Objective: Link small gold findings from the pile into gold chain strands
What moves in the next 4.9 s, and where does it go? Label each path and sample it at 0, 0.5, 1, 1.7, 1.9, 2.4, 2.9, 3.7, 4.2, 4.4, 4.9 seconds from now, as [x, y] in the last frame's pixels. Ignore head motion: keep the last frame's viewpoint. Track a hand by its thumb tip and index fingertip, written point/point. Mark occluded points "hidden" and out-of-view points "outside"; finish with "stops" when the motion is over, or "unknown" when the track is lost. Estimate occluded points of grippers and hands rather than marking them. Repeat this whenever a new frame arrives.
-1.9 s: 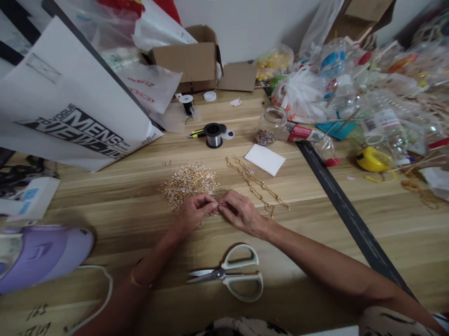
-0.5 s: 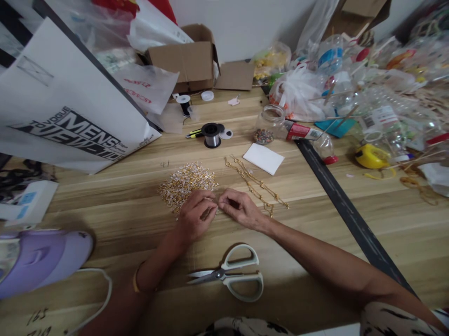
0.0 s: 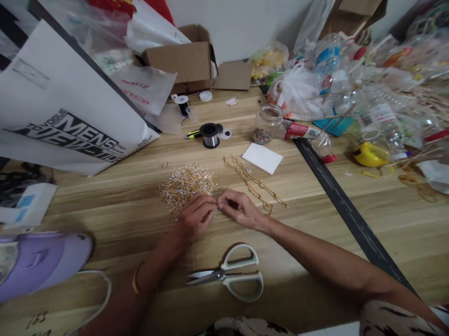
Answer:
left hand: [215, 209]/[219, 211] [213, 206]/[214, 207] [214, 206]/[213, 206] [215, 206]/[215, 206] [216, 206]/[216, 209] [217, 207]/[218, 208] [215, 207]/[217, 208] [215, 202]/[214, 204] stops

